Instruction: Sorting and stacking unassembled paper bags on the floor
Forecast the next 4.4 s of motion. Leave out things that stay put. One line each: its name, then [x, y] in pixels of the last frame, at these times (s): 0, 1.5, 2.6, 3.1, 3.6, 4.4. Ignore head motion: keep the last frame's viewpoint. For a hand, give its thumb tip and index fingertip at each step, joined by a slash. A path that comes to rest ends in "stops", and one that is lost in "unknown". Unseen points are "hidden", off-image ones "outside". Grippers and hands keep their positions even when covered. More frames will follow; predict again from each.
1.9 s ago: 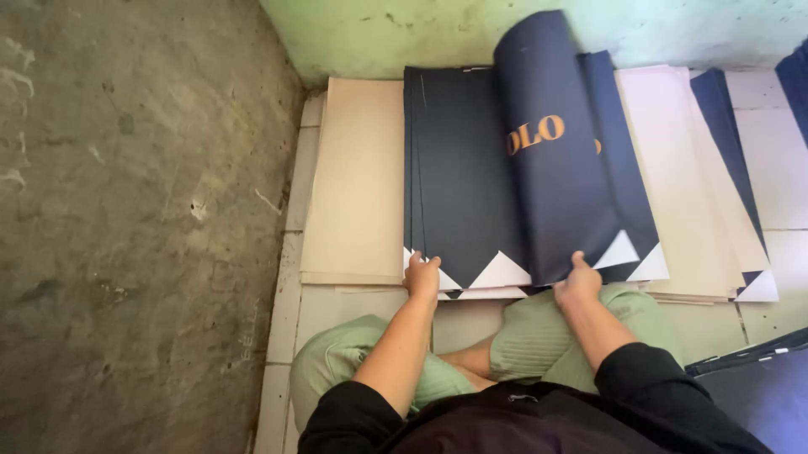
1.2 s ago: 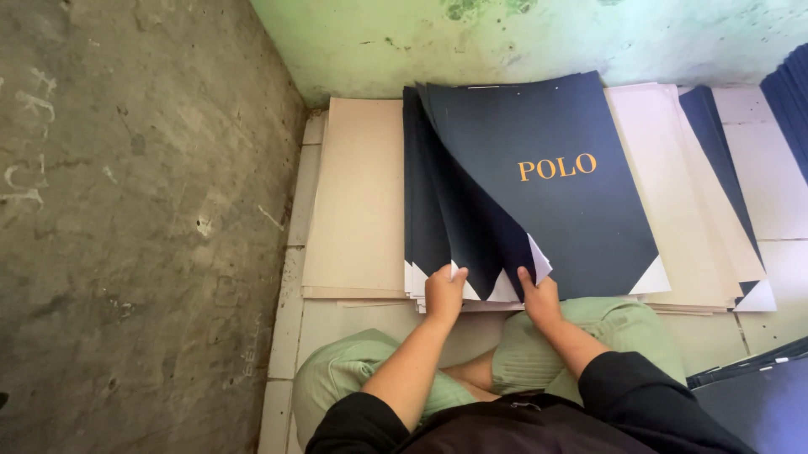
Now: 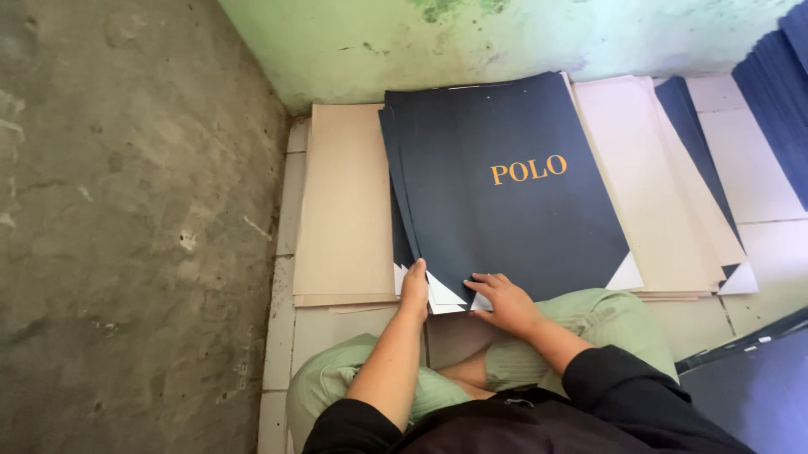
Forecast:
bunch of navy POLO paper bags: [508, 189] [508, 188] [517, 185] [525, 183] [554, 160] [559, 170]
left hand: [419, 258]/[423, 260] [441, 273]/[414, 242] [452, 281]/[429, 241] [490, 293]/[495, 271] [433, 265]/[410, 254] [433, 257]/[424, 253]
right hand: [474, 314]/[469, 284] [538, 266]/[515, 228] [527, 276]/[505, 247] [515, 274]/[508, 250] [592, 270]/[591, 238] [540, 249]/[520, 223]

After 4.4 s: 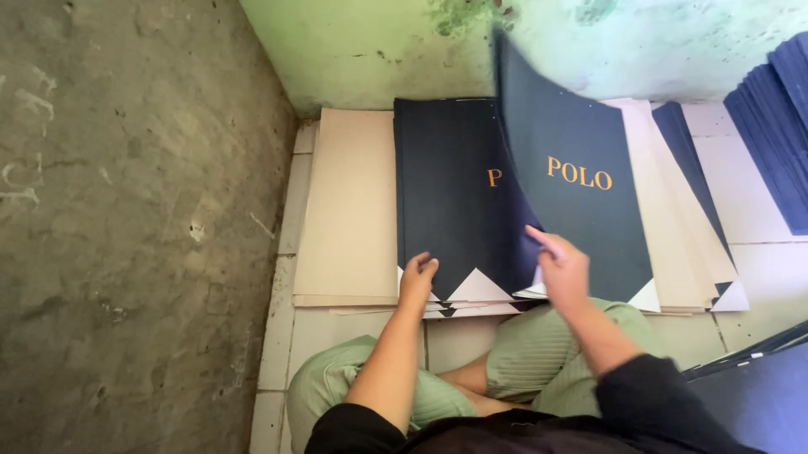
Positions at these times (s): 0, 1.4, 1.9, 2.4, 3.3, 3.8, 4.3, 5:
bunch of navy POLO paper bags: [568, 183] [464, 235] [450, 231] [448, 88] [184, 175] [133, 221] [143, 223] [203, 216]
flat navy POLO paper bag: hidden hidden hidden hidden [523, 211] [523, 211] [505, 202] [538, 195]
left hand: [437, 260]/[427, 255] [409, 273]/[392, 271] [381, 272]/[362, 258] [378, 252]/[366, 241] [132, 317]/[108, 318] [170, 335]/[162, 339] [151, 369]/[133, 367] [159, 332]/[153, 334]
right hand: [544, 257]/[527, 231] [449, 303]/[435, 284] [545, 253]/[560, 239] [577, 223]/[586, 214] [447, 219]/[462, 165] [498, 253]/[502, 225] [582, 251]/[608, 236] [630, 242]/[628, 232]

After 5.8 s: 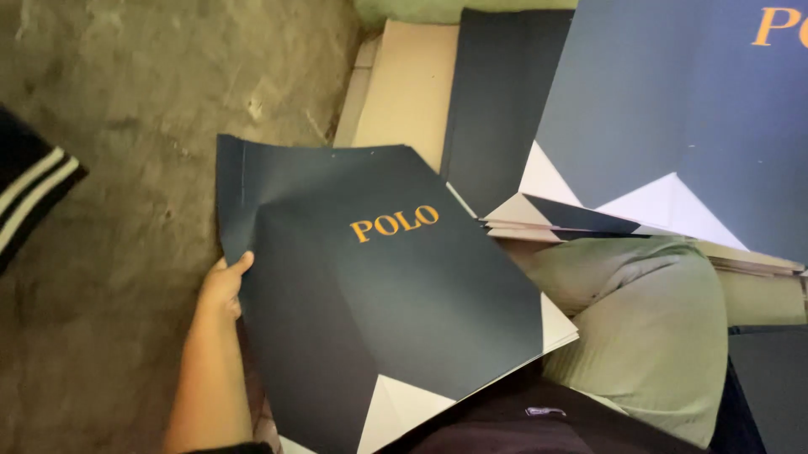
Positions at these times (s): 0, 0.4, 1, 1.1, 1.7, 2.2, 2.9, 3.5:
bunch of navy POLO paper bags: [379, 296] [265, 294] [239, 211] [238, 204] [365, 282] [379, 285] [401, 288] [281, 252]
flat navy POLO paper bag: [495, 200] [437, 225] [404, 269] [403, 262] [394, 266] [404, 268] [424, 273] hidden
flat navy POLO paper bag: [499, 107] [499, 107] [499, 107] [499, 107] [547, 155] [562, 157] [691, 125] [429, 289]
left hand: [247, 255]/[239, 251] [260, 271]/[262, 269] [263, 267]/[261, 262] [265, 273]/[258, 265] [272, 283]/[261, 277] unknown

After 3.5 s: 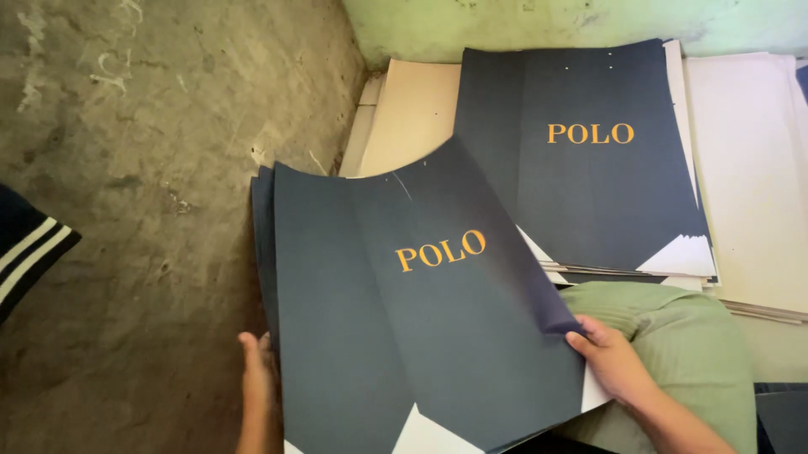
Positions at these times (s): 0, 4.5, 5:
flat navy POLO paper bag: hidden [598, 195] [658, 168]
right hand: [571, 341]/[558, 325] [698, 272]/[727, 273] outside

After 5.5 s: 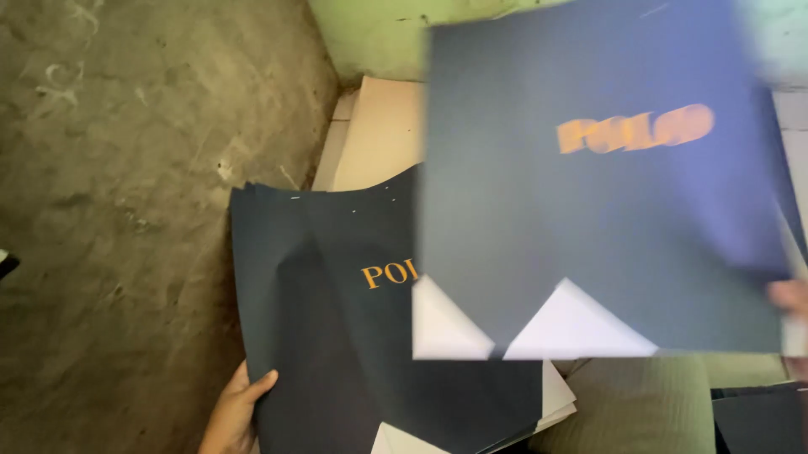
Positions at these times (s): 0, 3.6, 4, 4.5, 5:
bunch of navy POLO paper bags: [353, 328] [367, 308] [312, 313] [313, 333] [353, 301]
flat navy POLO paper bag: hidden [591, 249] [475, 295] [447, 273] [596, 188]
left hand: [273, 378]/[269, 356] [278, 367]/[266, 333] [273, 356]/[256, 332] [278, 356]/[259, 325] [276, 350]/[262, 322]
right hand: [748, 296]/[742, 296] [788, 326]/[778, 322] [614, 329]/[590, 301] [585, 286]/[572, 267] [749, 271]/[730, 263]

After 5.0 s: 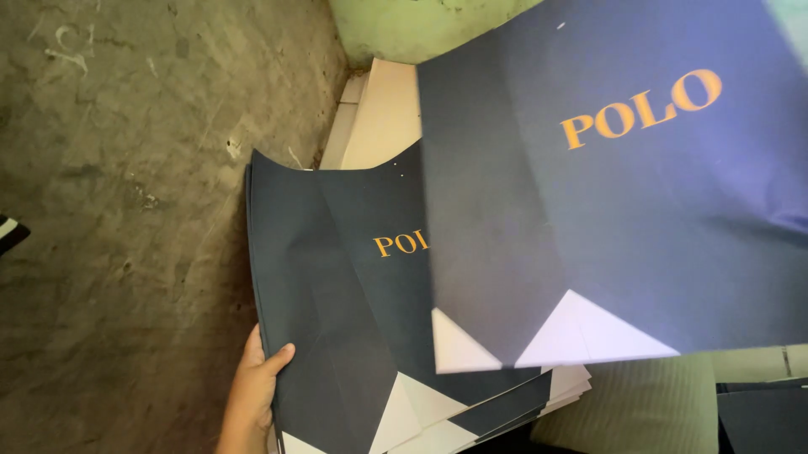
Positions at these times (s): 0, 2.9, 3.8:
bunch of navy POLO paper bags: [366, 303] [395, 293] [336, 340]
flat navy POLO paper bag: hidden [711, 198] [476, 252]
right hand: [780, 282]/[760, 273] outside/[807, 322] [600, 365]/[574, 343]

